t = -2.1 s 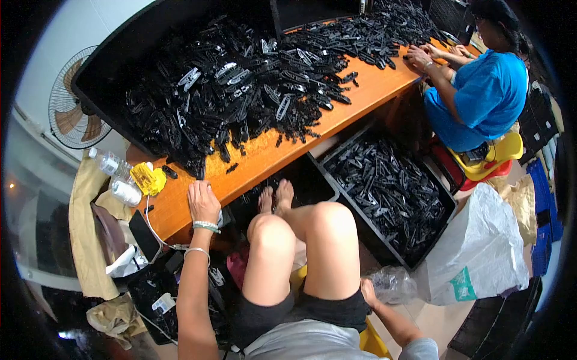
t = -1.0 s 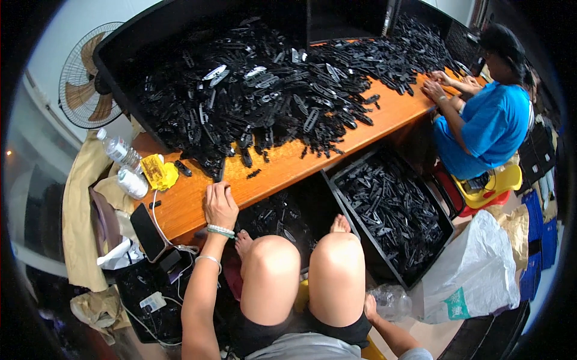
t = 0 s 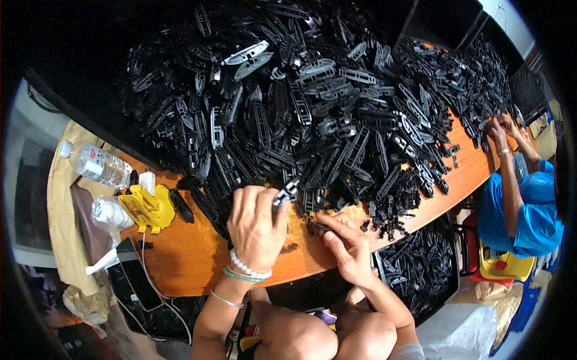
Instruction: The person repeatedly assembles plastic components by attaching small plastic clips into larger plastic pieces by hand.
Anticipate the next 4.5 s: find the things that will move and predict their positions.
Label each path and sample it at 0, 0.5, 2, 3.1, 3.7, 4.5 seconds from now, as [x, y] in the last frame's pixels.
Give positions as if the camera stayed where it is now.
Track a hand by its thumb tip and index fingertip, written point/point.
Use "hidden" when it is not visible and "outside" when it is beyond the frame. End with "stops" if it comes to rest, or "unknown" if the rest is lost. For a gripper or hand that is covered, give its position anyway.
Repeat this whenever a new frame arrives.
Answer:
black oblong plastic shell: [286, 193] [304, 285] [307, 304] hidden hidden hidden
black oblong plastic shell: [280, 217] [280, 217] [280, 217] [301, 262] hidden hidden
small black plastic clip: [320, 229] [315, 287] hidden hidden hidden hidden
small black plastic clip: [289, 248] [289, 248] [289, 248] [314, 260] hidden hidden
small black plastic clip: hidden [311, 226] [311, 226] [311, 226] [311, 226] [330, 236]
left hand: [285, 202]/[274, 192] [311, 289]/[310, 274] [302, 302]/[303, 289] [309, 271]/[305, 255] [276, 232]/[267, 232] [292, 239]/[305, 215]
right hand: [323, 234]/[317, 217] [326, 288]/[325, 281] [323, 306]/[315, 291] [320, 261]/[322, 254] [324, 266]/[327, 254] [335, 243]/[338, 233]

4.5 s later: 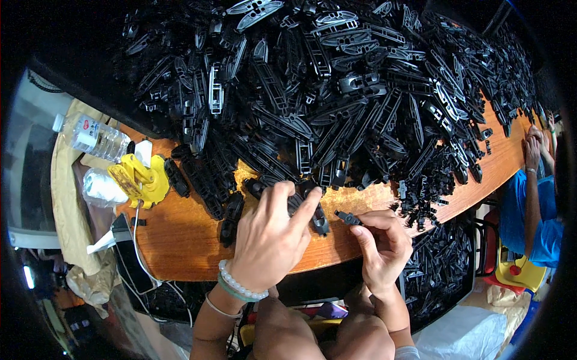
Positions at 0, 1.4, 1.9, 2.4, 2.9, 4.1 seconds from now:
black oblong plastic shell: [315, 211] [329, 274] hidden hidden hidden hidden
black oblong plastic shell: hidden [259, 207] [263, 211] [300, 231] [301, 240] [345, 260]
small black plastic clip: [348, 219] [349, 275] hidden hidden hidden hidden
small black plastic clip: hidden hidden hidden [361, 225] [347, 234] [355, 260]
left hand: [300, 220]/[318, 191] [326, 282]/[327, 273] [248, 226]/[258, 199] [289, 242]/[290, 223] [304, 252]/[295, 235] [343, 274]/[337, 256]
right hand: [353, 227]/[358, 216] [340, 283]/[343, 261] [415, 225]/[418, 211] [373, 229]/[370, 212] [363, 243]/[353, 225] [355, 267]/[363, 248]

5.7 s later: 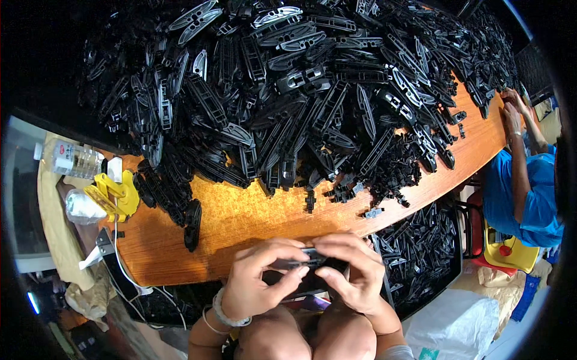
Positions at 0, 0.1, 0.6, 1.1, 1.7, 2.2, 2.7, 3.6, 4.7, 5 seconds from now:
black oblong plastic shell: hidden hidden hidden [281, 227] [293, 249] [297, 257] hidden hidden hidden hidden
black oblong plastic shell: hidden hidden hidden hidden hidden hidden hidden [294, 257] [267, 301] [257, 301]
small black plastic clip: [310, 201] [310, 201] [308, 218] [305, 236] [307, 249] [309, 252] hidden hidden hidden hidden
small black plastic clip: hidden hidden hidden hidden hidden hidden hidden [310, 255] [289, 301] [282, 302]
left hand: [305, 271]/[302, 252] [305, 278]/[304, 263] [276, 159]/[274, 137] [294, 250]/[280, 223] [307, 253]/[287, 211] [298, 268]/[298, 251] [290, 175]/[275, 163] [301, 262]/[299, 244] [284, 313]/[287, 283] [264, 313]/[261, 298]
right hand: [316, 268]/[320, 250] [317, 272]/[319, 251] [303, 211]/[301, 191] [318, 238]/[315, 225] [315, 251]/[313, 243] [313, 266]/[314, 246] [344, 201]/[343, 186] [317, 257]/[315, 245] [312, 299]/[310, 296] [286, 311]/[279, 291]

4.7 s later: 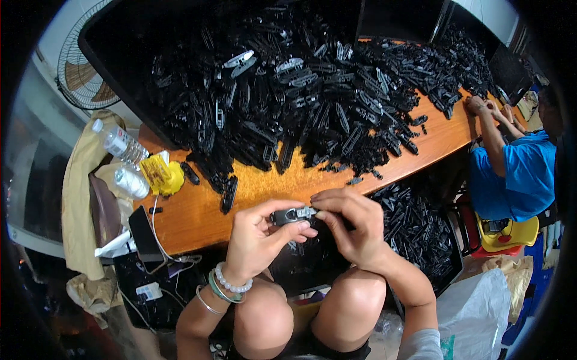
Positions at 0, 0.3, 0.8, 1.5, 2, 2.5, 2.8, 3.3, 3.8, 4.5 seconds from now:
black oblong plastic shell: hidden hidden hidden [290, 192] [310, 202] [319, 209] [317, 208] [309, 209] hidden hidden
black oblong plastic shell: hidden hidden hidden [287, 157] [287, 157] [287, 157] [287, 157] [287, 157] [286, 155] [307, 189]
small black plastic clip: hidden hidden hidden [331, 187] [322, 201] [331, 206] [330, 204] [319, 206] hidden hidden
small black plastic clip: hidden hidden hidden hidden hidden hidden hidden hidden [332, 173] [326, 191]
left hand: [303, 223]/[304, 204] [289, 225]/[288, 211] [300, 192]/[308, 175] [285, 201]/[284, 184] [317, 212]/[302, 177] [330, 219]/[325, 207] [323, 218]/[323, 207] [311, 217]/[311, 204] [288, 170]/[290, 153] [310, 205]/[301, 189]
right hand: [321, 215]/[319, 203] [304, 228]/[299, 210] [345, 212]/[345, 204] [338, 197]/[338, 189] [328, 204]/[326, 193] [340, 212]/[338, 200] [339, 208]/[339, 197] [318, 216]/[318, 202] [332, 185]/[328, 171] [332, 193]/[334, 183]

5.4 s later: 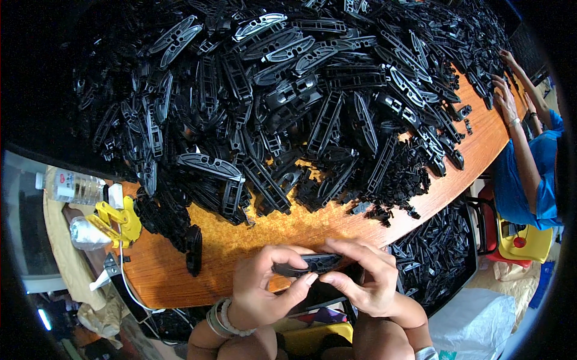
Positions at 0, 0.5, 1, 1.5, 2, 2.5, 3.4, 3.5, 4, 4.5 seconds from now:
black oblong plastic shell: hidden hidden [243, 229] [243, 255] [276, 267] [303, 281] hidden hidden hidden hidden
black oblong plastic shell: hidden hidden hidden [227, 220] [227, 220] [227, 220] [293, 227] [297, 236] [308, 258] [295, 260]
small black plastic clip: hidden hidden hidden [287, 235] [291, 265] hidden hidden hidden hidden hidden
small black plastic clip: hidden hidden hidden hidden hidden hidden [343, 212] [347, 209] [321, 263] [308, 258]
left hand: [311, 277]/[302, 255] [214, 235]/[213, 223] [234, 235]/[232, 214] [260, 268]/[241, 254] [290, 275]/[286, 254] [292, 282]/[297, 268] [281, 240]/[280, 232] [286, 251]/[288, 240] [304, 272]/[304, 252] [307, 274]/[307, 251]
right hand: [323, 273]/[327, 249] [301, 277]/[294, 262] [280, 257]/[270, 233] [306, 248]/[298, 228] [306, 270]/[299, 256] [312, 283]/[310, 265] [351, 227]/[351, 205] [353, 219]/[353, 213] [332, 268]/[330, 258] [329, 261]/[321, 257]

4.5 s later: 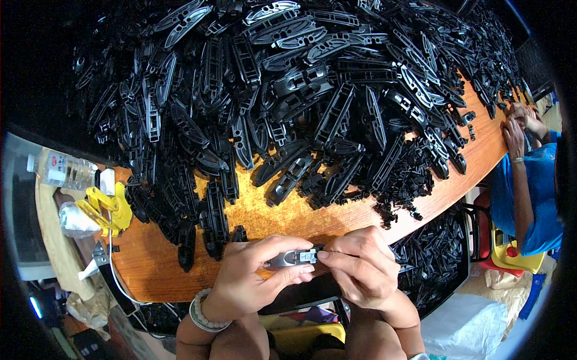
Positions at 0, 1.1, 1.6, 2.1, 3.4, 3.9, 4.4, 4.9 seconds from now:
black oblong plastic shell: [239, 238] [238, 252] [261, 251] [308, 277] hidden hidden hidden hidden
black oblong plastic shell: [290, 179] [290, 179] [290, 179] [290, 179] [283, 186] [317, 254] [310, 264] hidden
black oblong plastic shell: [278, 163] [278, 163] [278, 163] [278, 163] [278, 163] [278, 163] [278, 163] [290, 174]
small black plastic clip: hidden [387, 213] [385, 216] [329, 273] hidden hidden hidden hidden
small black plastic clip: hidden hidden [362, 215] [362, 215] [364, 225] [343, 258] [327, 261] hidden
left hand: [305, 273]/[307, 249] [255, 271]/[230, 262] [262, 266]/[251, 251] [312, 285]/[311, 263] [272, 200]/[263, 190] [313, 266]/[306, 245] [313, 277]/[303, 257] [280, 192]/[271, 176]
right hand: [329, 260]/[322, 256] [385, 226]/[395, 212] [385, 225]/[392, 222] [336, 268]/[338, 261] [358, 228]/[369, 219] [347, 260]/[350, 246] [321, 279]/[327, 250] [357, 220]/[355, 201]

